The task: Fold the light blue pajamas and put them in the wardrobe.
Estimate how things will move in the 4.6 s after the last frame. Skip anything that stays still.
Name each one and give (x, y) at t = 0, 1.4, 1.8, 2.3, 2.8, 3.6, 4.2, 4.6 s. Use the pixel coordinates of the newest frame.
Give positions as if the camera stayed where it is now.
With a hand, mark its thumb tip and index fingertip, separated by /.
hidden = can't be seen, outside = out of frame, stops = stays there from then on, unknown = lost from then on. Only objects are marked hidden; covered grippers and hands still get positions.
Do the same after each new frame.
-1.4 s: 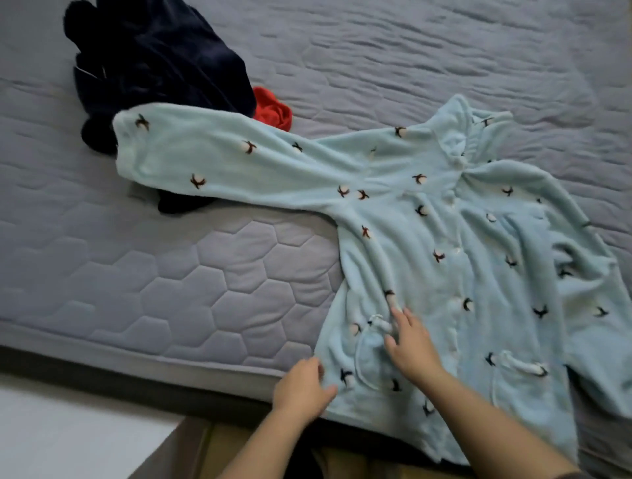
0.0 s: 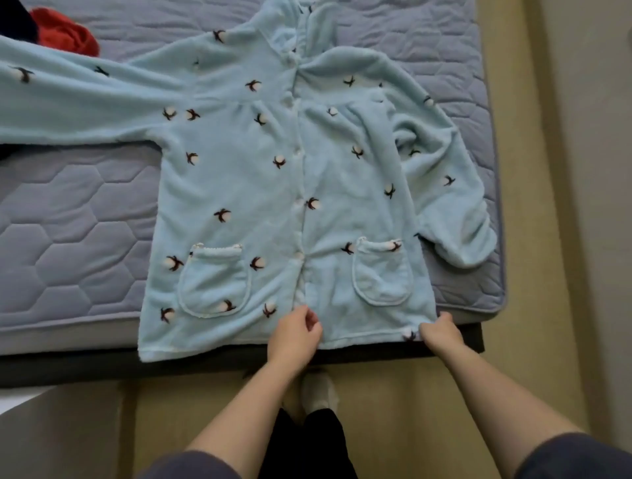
light blue pajama top: (294, 183) (420, 77) (394, 75) (382, 57) (350, 63) (358, 37) (371, 72) (394, 54)
left hand: (317, 320)/(316, 323) (488, 114)/(482, 115) (468, 82)/(452, 84) (460, 62)/(459, 67) (398, 67)/(396, 60) (371, 51)/(368, 52) (483, 76)/(485, 76) (502, 73)/(493, 72)
right hand: (423, 327)/(433, 320) outside (615, 111)/(587, 107) (589, 137)/(574, 129) (503, 113)/(482, 109) (528, 94)/(528, 106) (521, 100)/(514, 108) (501, 95)/(500, 93)

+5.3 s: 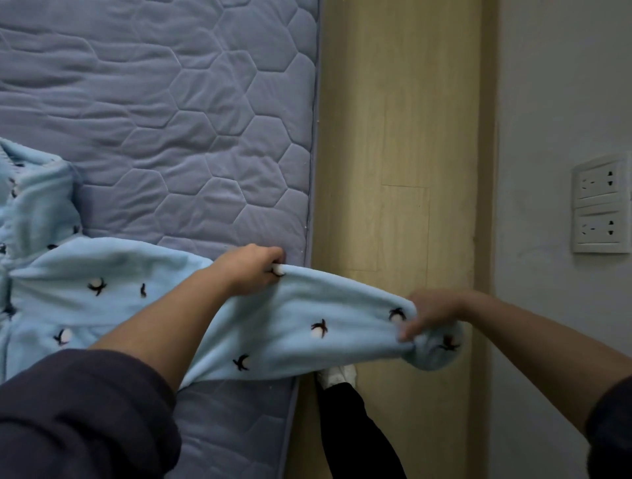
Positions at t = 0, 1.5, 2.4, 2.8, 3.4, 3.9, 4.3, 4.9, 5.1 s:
light blue pajama top: (44, 331) (48, 376) (65, 321) (49, 344) outside outside outside outside outside
left hand: (278, 272)/(276, 268) (6, 264)/(5, 240) outside (22, 250)/outside (211, 316)/(188, 275) (317, 310)/(336, 334) outside outside outside/(78, 478)
right hand: (396, 342)/(404, 332) (99, 247)/(132, 239) (45, 158)/(55, 176) (61, 233)/(92, 235) (298, 312)/(317, 295) (369, 352)/(367, 352) outside (59, 439)/(81, 428) (86, 340)/(87, 312)

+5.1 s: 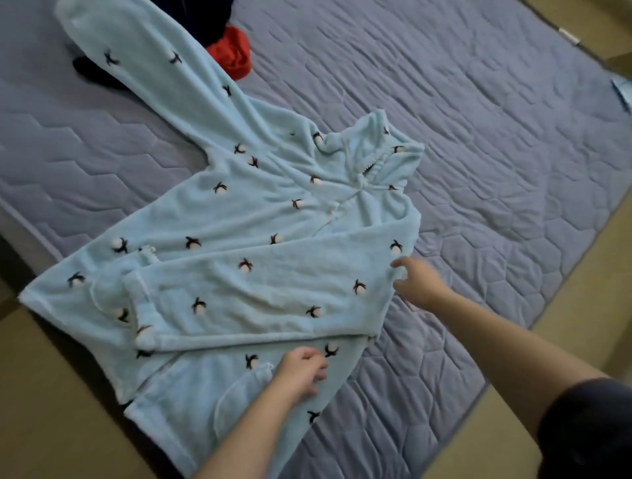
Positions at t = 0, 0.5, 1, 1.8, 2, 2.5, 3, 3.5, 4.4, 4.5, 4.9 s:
light blue pajama top: (257, 267) (272, 263) (280, 262) (261, 261) (266, 255) (266, 255) (271, 232) (268, 228) (274, 267) (275, 267) (293, 264)
left hand: (321, 359)/(324, 357) (386, 323)/(392, 333) (348, 332)/(356, 344) (168, 266)/(155, 265) (124, 289)/(114, 287) (106, 130)/(98, 132) (94, 7)/(99, 3) (131, 227)/(186, 241) (232, 196)/(224, 200) (232, 195)/(215, 195) (240, 179)/(253, 193)
right hand: (396, 281)/(392, 264) (406, 233)/(416, 237) (408, 232)/(410, 213) (303, 299)/(326, 277) (268, 314)/(285, 283) (210, 214)/(238, 185) (201, 154)/(247, 147) (244, 195)/(229, 198) (294, 225)/(310, 228) (293, 205)/(309, 207) (309, 138)/(318, 155)

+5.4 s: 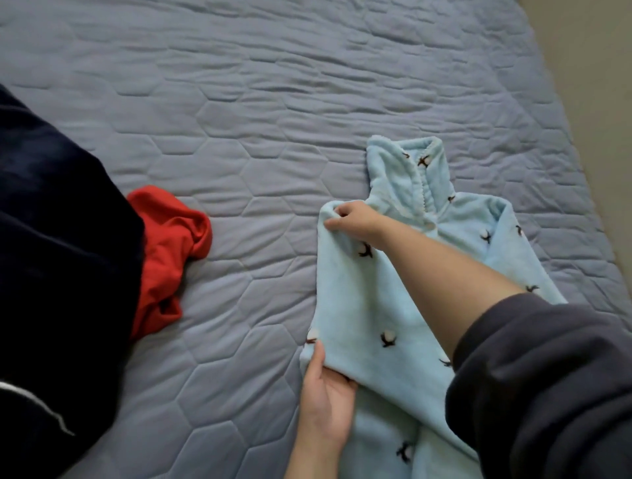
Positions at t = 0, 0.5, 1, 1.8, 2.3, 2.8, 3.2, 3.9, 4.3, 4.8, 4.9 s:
light blue pajama top: (425, 341) (438, 343) (423, 352) (409, 343) (424, 350) (421, 349) (424, 358) (428, 355) (449, 374) outside outside
left hand: (325, 340)/(342, 324) (320, 345)/(339, 380) (355, 288)/(342, 247) (463, 423)/(452, 375) outside/(540, 471) outside outside/(448, 460) outside outside outside outside
right hand: (327, 226)/(343, 225) (343, 227)/(343, 206) (427, 309)/(439, 274) (540, 419)/(533, 386) (567, 439)/(556, 407) (574, 451)/(550, 415) (520, 464)/(511, 414) outside outside outside outside

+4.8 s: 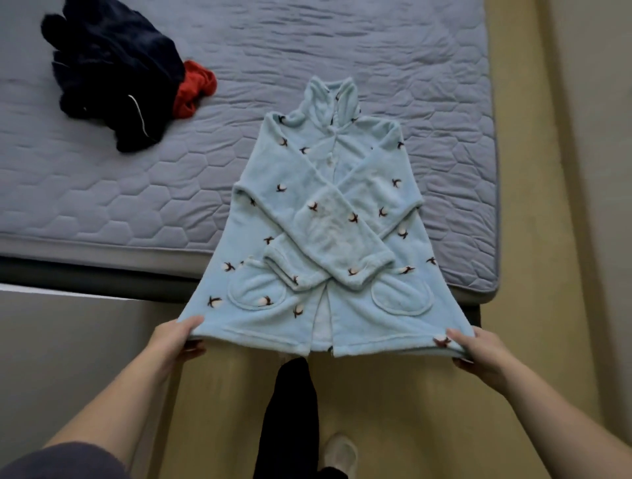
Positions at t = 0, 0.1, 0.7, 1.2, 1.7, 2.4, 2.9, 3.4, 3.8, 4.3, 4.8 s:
light blue pajama top: (331, 217) (327, 205) (331, 118) (333, 140) (330, 199) (330, 191) (330, 193) (331, 187) (329, 200) (327, 199) (326, 204)
left hand: (204, 320)/(201, 326) (204, 277)/(206, 281) (255, 97)/(247, 101) (262, 177)/(250, 185) (249, 236)/(226, 234) (282, 121)/(276, 124) (326, 171)/(322, 152) (263, 177)/(247, 160) (296, 238)/(291, 217) (287, 250)/(283, 254) (318, 237)/(318, 239)
right hand: (444, 332)/(445, 331) (453, 290)/(454, 283) (416, 106)/(436, 108) (398, 186)/(408, 188) (411, 255)/(425, 248) (385, 137)/(389, 136) (339, 169)/(343, 150) (388, 186)/(399, 172) (345, 242)/(347, 223) (381, 206)/(385, 199) (320, 159)/(324, 134)

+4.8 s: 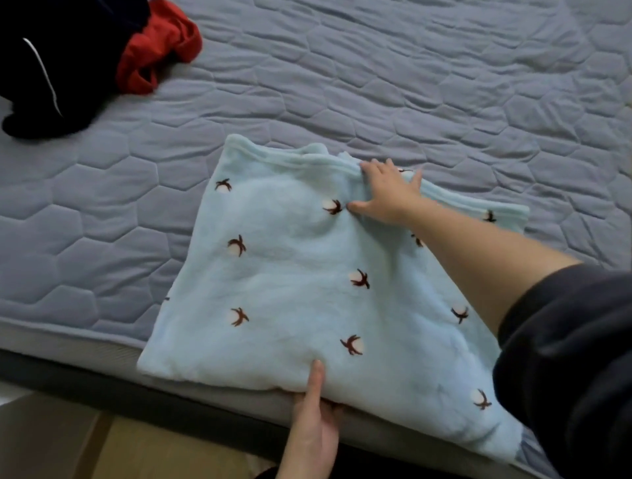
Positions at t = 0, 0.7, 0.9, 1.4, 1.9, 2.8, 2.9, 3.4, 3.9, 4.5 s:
light blue pajama top: (346, 286) (373, 262) (426, 79) (414, 203) (372, 306) (358, 292) (354, 293) (354, 295) (404, 185) hidden
left hand: (323, 361)/(322, 345) (289, 316)/(294, 301) outside/(255, 19) (267, 194)/(246, 221) (298, 237)/(290, 243) (323, 270)/(323, 231) (317, 266)/(317, 227) (283, 246)/(244, 227) outside unknown
right hand: (348, 203)/(361, 161) (430, 152)/(436, 137) outside (547, 325)/(560, 294) (451, 320)/(443, 328) (338, 283)/(340, 250) (352, 276)/(359, 242) (460, 301)/(471, 297) outside unknown

